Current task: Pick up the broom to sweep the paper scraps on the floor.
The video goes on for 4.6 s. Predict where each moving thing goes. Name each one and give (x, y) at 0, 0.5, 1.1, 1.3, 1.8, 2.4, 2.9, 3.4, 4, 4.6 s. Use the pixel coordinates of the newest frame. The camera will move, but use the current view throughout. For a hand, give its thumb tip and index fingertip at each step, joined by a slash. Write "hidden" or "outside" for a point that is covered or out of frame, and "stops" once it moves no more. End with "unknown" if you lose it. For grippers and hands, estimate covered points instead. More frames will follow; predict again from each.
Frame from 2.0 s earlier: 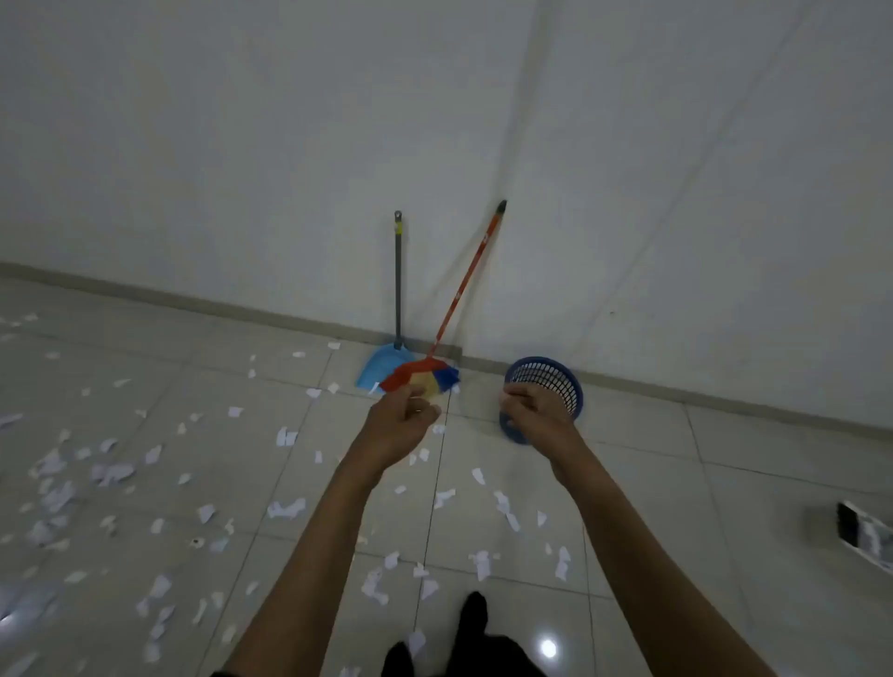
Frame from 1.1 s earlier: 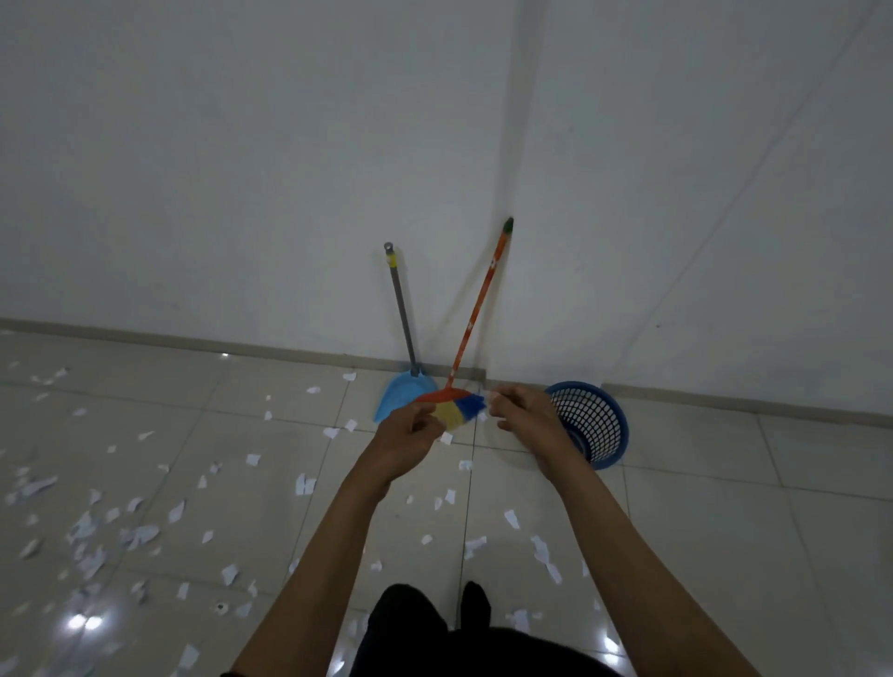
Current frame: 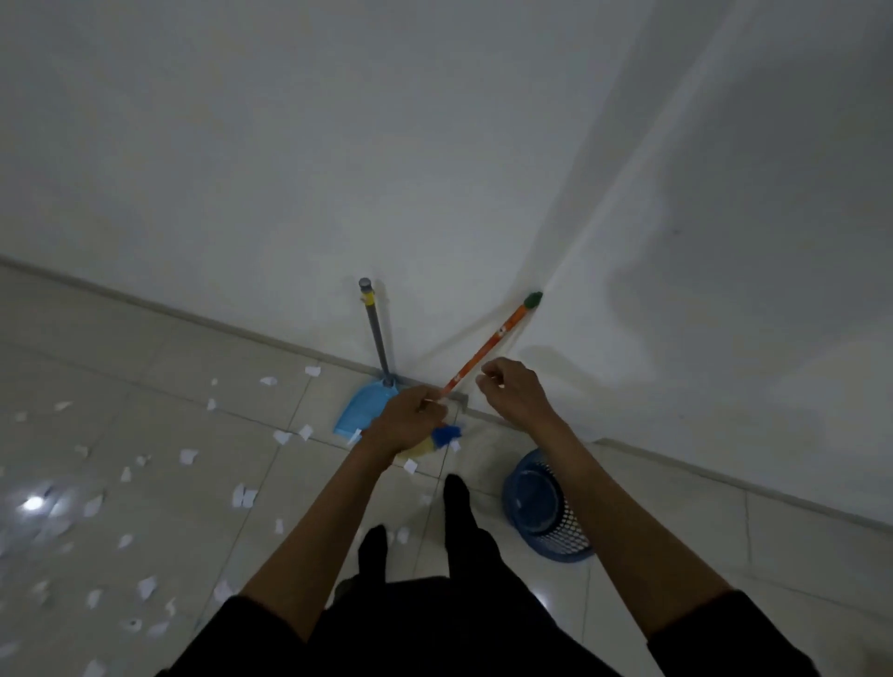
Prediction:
orange-handled broom with multicolored bristles: (470, 364) (457, 379) (446, 410) (453, 432) (454, 485) (464, 486) (468, 578) (467, 654) outside outside
left hand: (447, 412)/(443, 402) (444, 371)/(445, 374) (407, 390)/(399, 391) (392, 407)/(383, 406) (367, 488)/(363, 485) (376, 588)/(374, 586) outside outside outside outside
right hand: (482, 376)/(484, 374) (497, 334)/(493, 324) (489, 375)/(490, 374) (482, 421)/(485, 423) (471, 523)/(480, 528) (506, 596)/(513, 597) outside outside outside outside

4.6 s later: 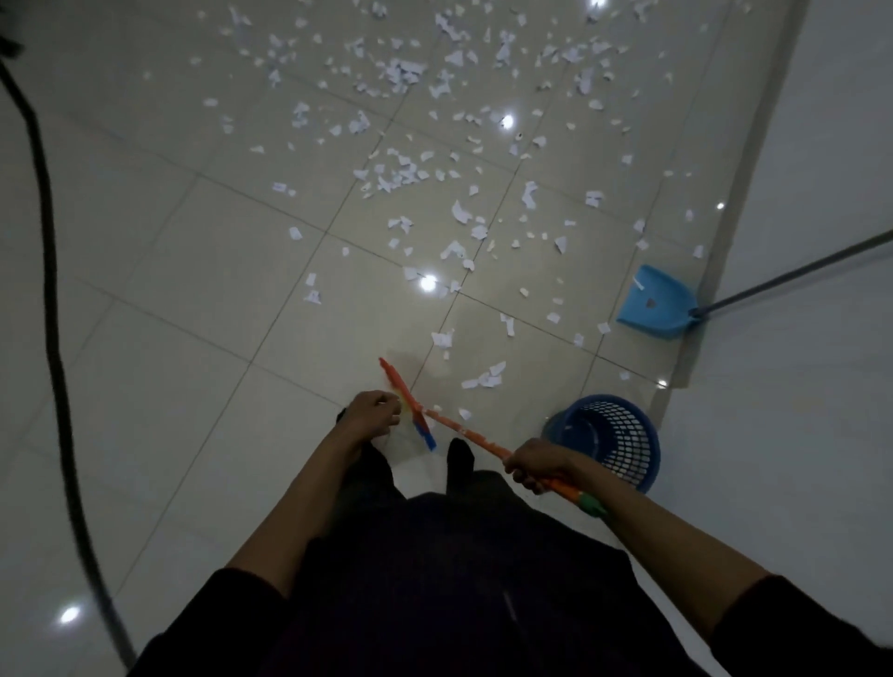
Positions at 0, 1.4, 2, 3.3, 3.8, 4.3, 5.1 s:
orange-handled broom with multicolored bristles: (463, 431) (311, 423) (278, 296) (477, 291) (431, 201) (249, 186) (274, 82)
left hand: (398, 406)/(404, 409) (253, 473)/(260, 478) (225, 382)/(234, 385) (313, 256)/(317, 261) (282, 242)/(289, 247) (197, 195)/(206, 199) (120, 139)/(126, 139)
right hand: (508, 468)/(511, 472) (358, 460)/(366, 466) (305, 316)/(305, 318) (508, 318)/(515, 325) (451, 246)/(458, 252) (284, 208)/(289, 212) (287, 119)/(289, 124)

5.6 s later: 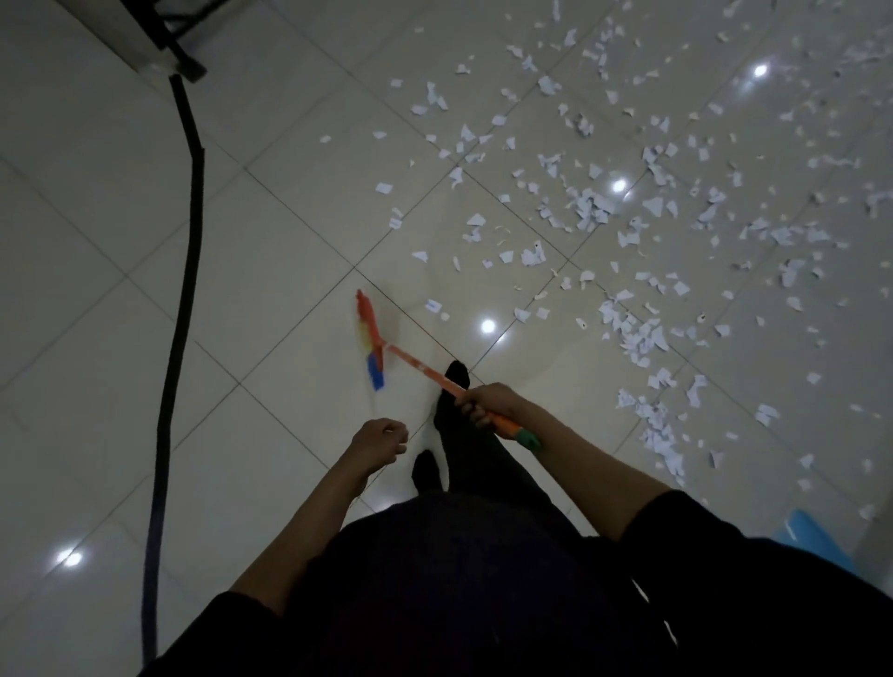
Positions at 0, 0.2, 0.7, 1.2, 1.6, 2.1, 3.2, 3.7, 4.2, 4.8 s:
orange-handled broom with multicolored bristles: (421, 367) (433, 336) (577, 254) (506, 178) (367, 129) (354, 128) (366, 20) outside outside outside
left hand: (405, 430)/(411, 434) (397, 390)/(404, 394) (445, 302)/(450, 308) (505, 201)/(501, 229) (394, 162)/(399, 157) (366, 163)/(371, 156) (346, 59)/(355, 55) (310, 10)/(315, 7) (451, 9)/(456, 8) outside
right hand: (462, 406)/(462, 406) (461, 366)/(462, 370) (572, 293)/(576, 297) (517, 217)/(514, 233) (414, 124)/(412, 163) (464, 139)/(461, 160) (450, 61)/(447, 80) (482, 31)/(480, 48) (511, 33)/(507, 48) outside

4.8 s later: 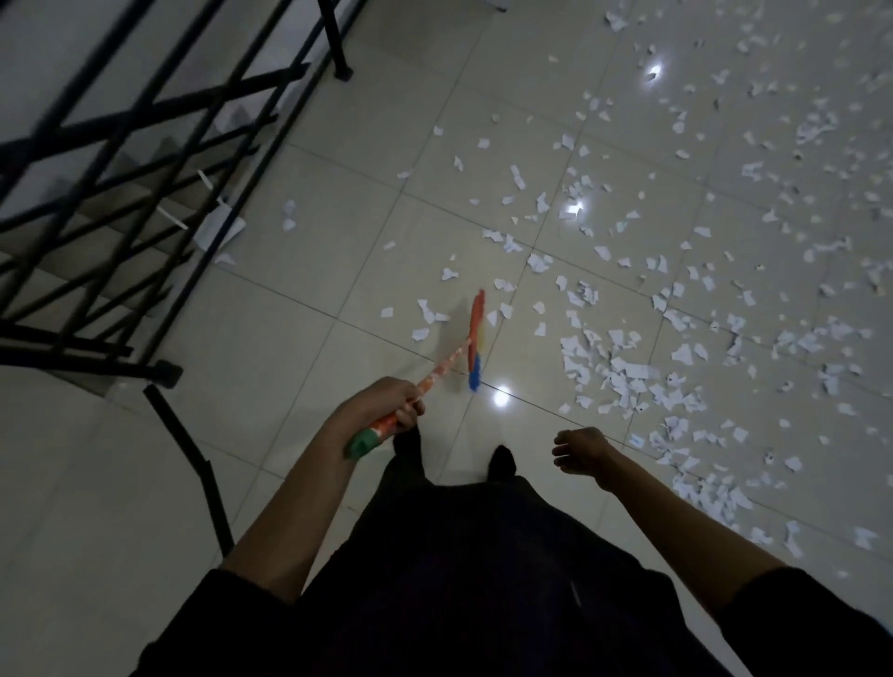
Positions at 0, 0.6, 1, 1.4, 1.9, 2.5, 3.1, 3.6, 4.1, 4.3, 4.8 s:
orange-handled broom with multicolored bristles: (444, 367) (292, 332) (432, 277) (493, 213) (361, 178) (244, 106) (362, 137) (441, 137) (406, 189) (401, 212) (489, 206)
left hand: (418, 396)/(426, 398) (323, 358)/(322, 356) (440, 305)/(442, 308) (466, 233)/(476, 230) (340, 207)/(346, 201) (257, 137)/(256, 130) (360, 158)/(363, 160) (422, 147)/(424, 170) (373, 165)/(375, 170) (340, 177)/(341, 180) (331, 157)/(332, 155)
right hand: (559, 441)/(557, 449) (471, 378)/(470, 387) (528, 352)/(523, 362) (528, 287)/(525, 296) (501, 265)/(498, 276) (463, 219)/(462, 232) (418, 198)/(418, 210) (439, 159)/(417, 178) (423, 223)/(412, 225) (424, 253)/(416, 252) (470, 241)/(470, 236)

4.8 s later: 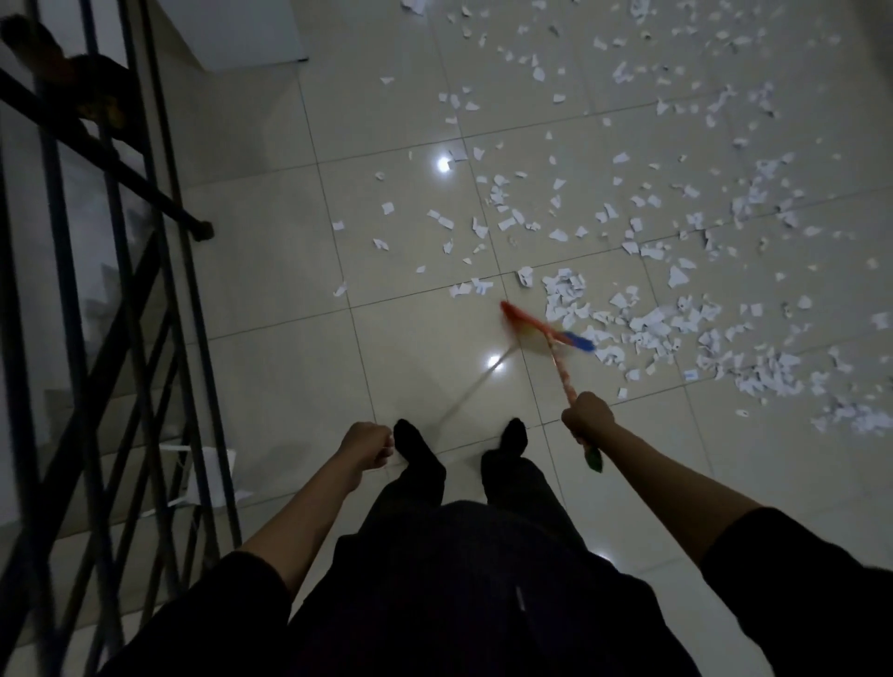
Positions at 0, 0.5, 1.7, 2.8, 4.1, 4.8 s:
orange-handled broom with multicolored bristles: (562, 371) (424, 310) (555, 213) (349, 136) (367, 33) outside
left hand: (388, 439)/(392, 440) (391, 400)/(395, 404) (411, 255)/(413, 253) (326, 171)/(325, 171) (320, 80)/(321, 82) (392, 2)/(393, 6)
right hand: (572, 418)/(575, 419) (462, 359)/(460, 361) (537, 261)/(541, 263) (346, 149)/(349, 158) (377, 57)/(375, 65) (498, 1)/(503, 15)

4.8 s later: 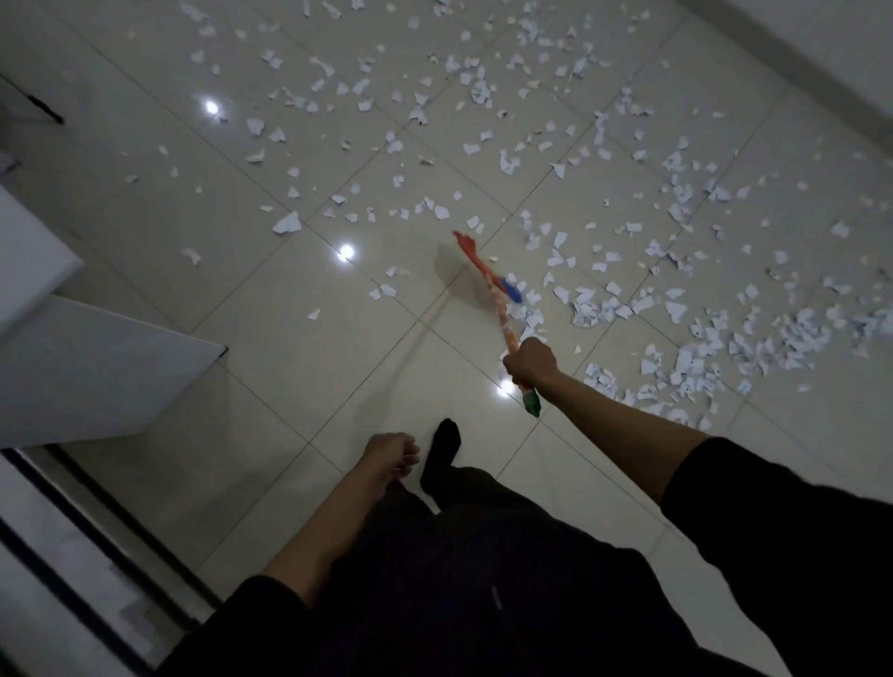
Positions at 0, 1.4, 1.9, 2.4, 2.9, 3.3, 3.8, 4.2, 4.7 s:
orange-handled broom with multicolored bristles: (502, 313) (274, 268) (330, 209) (346, 152) (196, 147) (78, 128) (134, 105) (208, 15) outside
left hand: (414, 442)/(418, 446) (308, 277)/(315, 284) (349, 234)/(347, 216) (327, 193)/(331, 192) (205, 195)/(208, 185) (113, 156)/(125, 163) (153, 121)/(156, 122) (206, 47)/(213, 43) outside
right hand: (508, 364)/(514, 362) (426, 296)/(427, 309) (424, 258)/(420, 268) (412, 273)/(409, 284) (315, 192)/(316, 199) (278, 140)/(276, 143) (258, 125)/(265, 142) (284, 124)/(289, 142) (196, 59)/(201, 74)

